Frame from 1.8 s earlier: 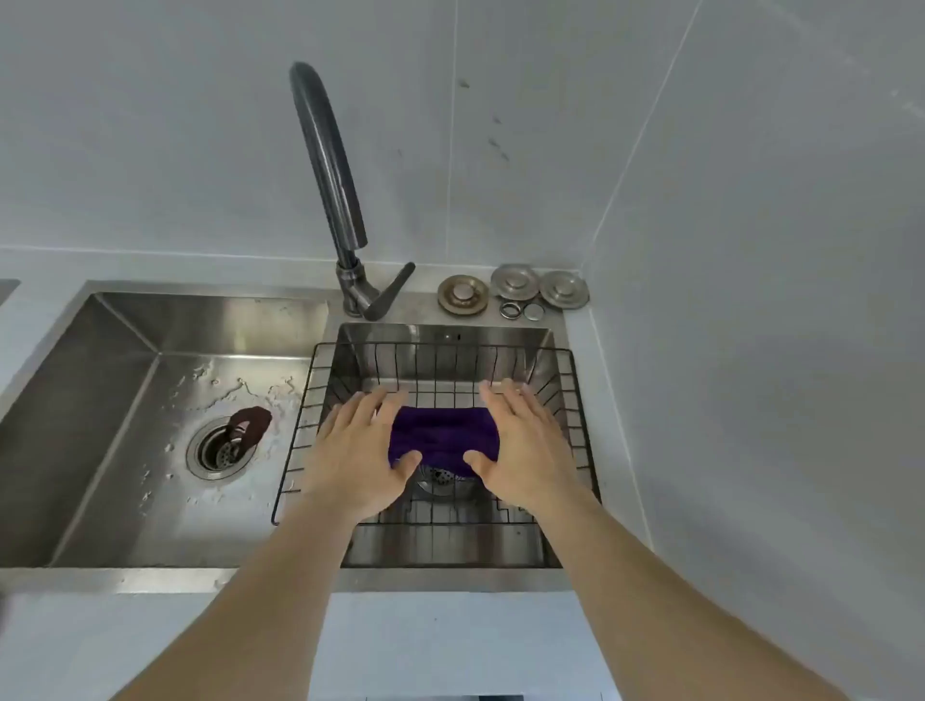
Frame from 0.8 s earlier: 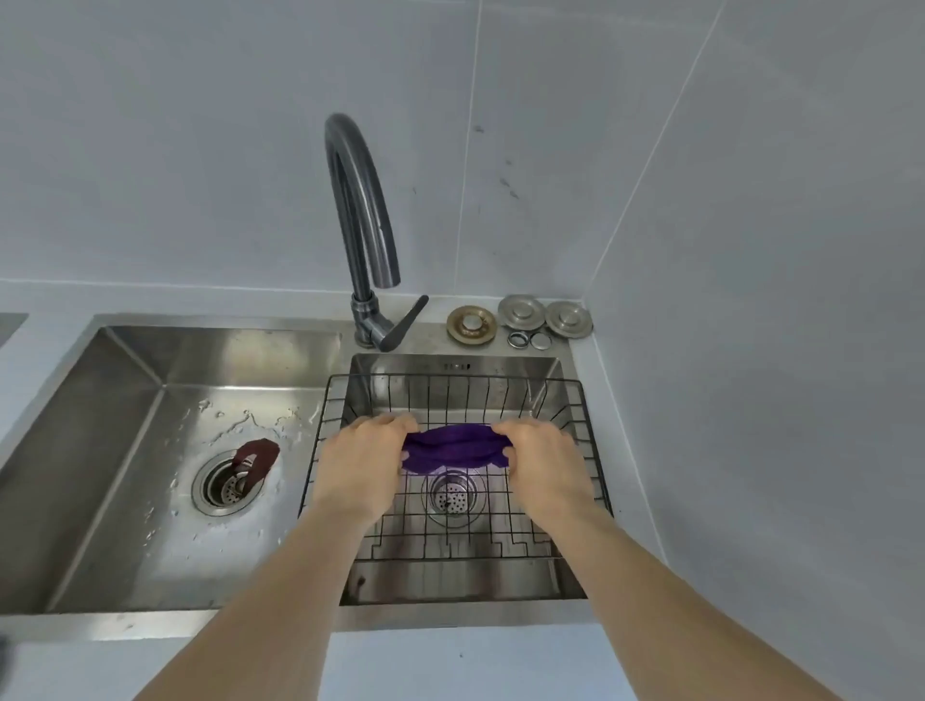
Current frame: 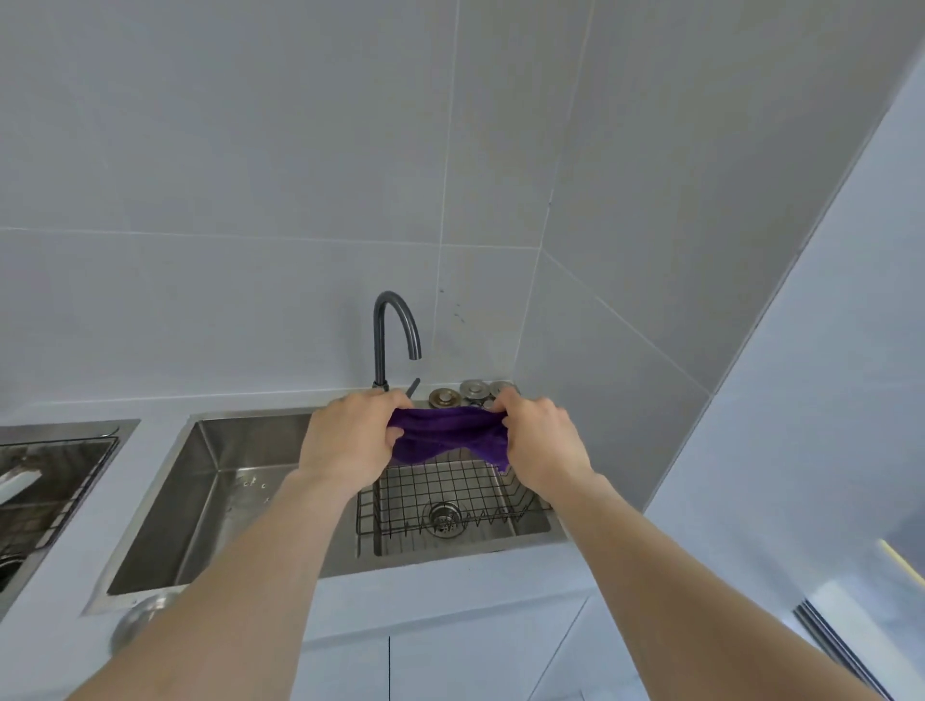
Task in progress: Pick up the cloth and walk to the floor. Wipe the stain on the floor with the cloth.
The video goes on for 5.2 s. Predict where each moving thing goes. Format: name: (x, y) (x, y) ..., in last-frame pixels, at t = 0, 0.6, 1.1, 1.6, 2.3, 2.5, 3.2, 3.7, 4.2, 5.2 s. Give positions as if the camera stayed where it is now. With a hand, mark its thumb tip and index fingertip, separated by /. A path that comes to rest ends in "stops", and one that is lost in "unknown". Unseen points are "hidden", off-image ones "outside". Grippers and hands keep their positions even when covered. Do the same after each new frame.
purple cloth: (449, 432) (545, 595) outside outside outside outside outside outside outside outside
left hand: (403, 422)/(418, 400) (480, 587)/(495, 565) outside outside outside outside outside outside outside outside
right hand: (518, 431)/(495, 406) (619, 557)/(587, 540) outside outside outside outside outside outside outside outside

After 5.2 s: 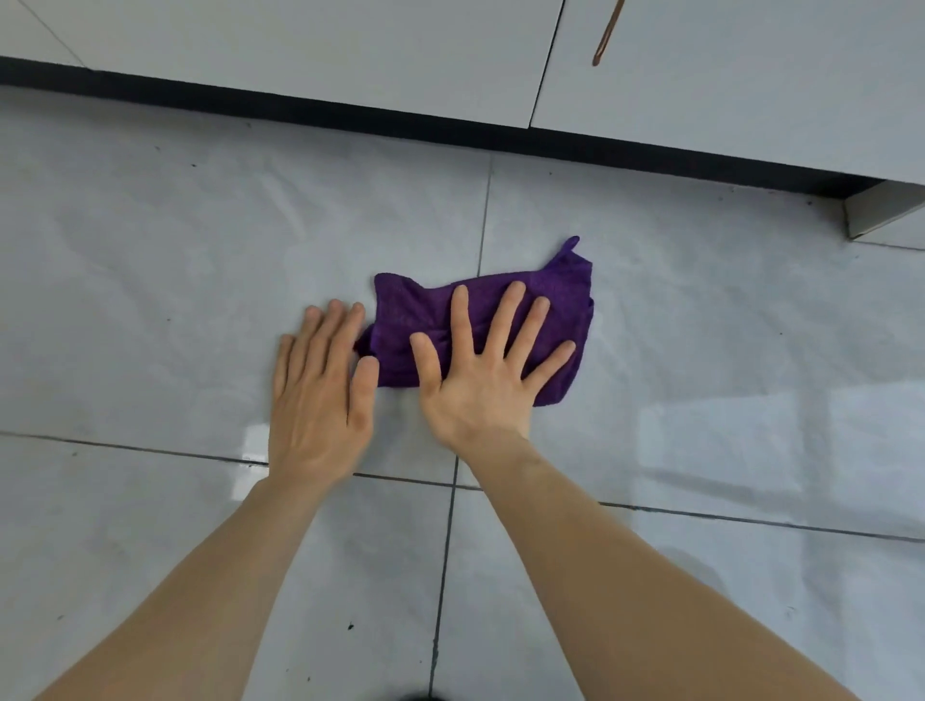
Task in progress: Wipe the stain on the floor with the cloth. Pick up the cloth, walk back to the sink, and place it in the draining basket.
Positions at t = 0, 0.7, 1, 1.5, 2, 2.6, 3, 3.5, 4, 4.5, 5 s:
purple cloth: (480, 330) (495, 489) (602, 546) (571, 366) (566, 356) (557, 385) (514, 437) (469, 482) (503, 525) outside hidden
left hand: (361, 354)/(349, 305) (437, 421)/(394, 339) (454, 427)/(411, 346) (450, 419)/(413, 344) (492, 397)/(474, 327) (493, 441)/(528, 402) (432, 503)/(480, 462) (392, 586)/(432, 533) (417, 591)/(459, 574) (539, 662)/(594, 653) unknown
right hand: (418, 335)/(466, 287) (422, 553)/(464, 462) (532, 597)/(581, 514) (493, 377)/(566, 326) (522, 381)/(581, 322) (590, 466)/(583, 415) (562, 530)/(541, 478) (537, 579)/(499, 535) (614, 638)/(568, 590) outside unknown

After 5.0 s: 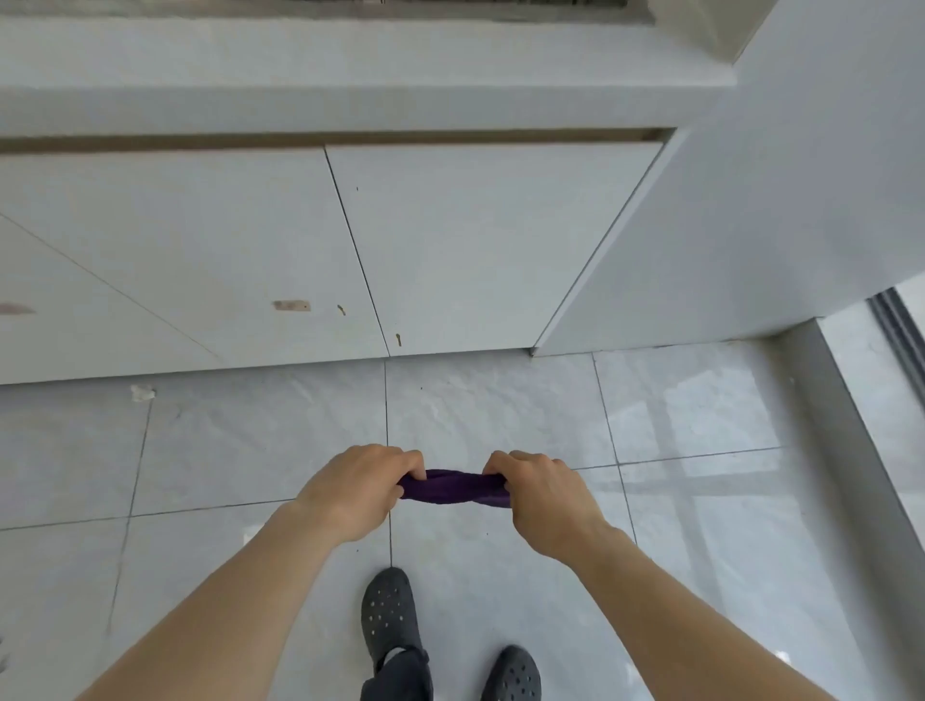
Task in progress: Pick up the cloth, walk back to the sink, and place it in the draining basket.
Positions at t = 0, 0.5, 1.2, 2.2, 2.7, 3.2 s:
purple cloth: (452, 487) (523, 294) hidden outside outside outside
left hand: (396, 478)/(422, 476) (304, 268)/(407, 278) unknown
right hand: (527, 492)/(488, 474) (765, 287)/(633, 256) unknown

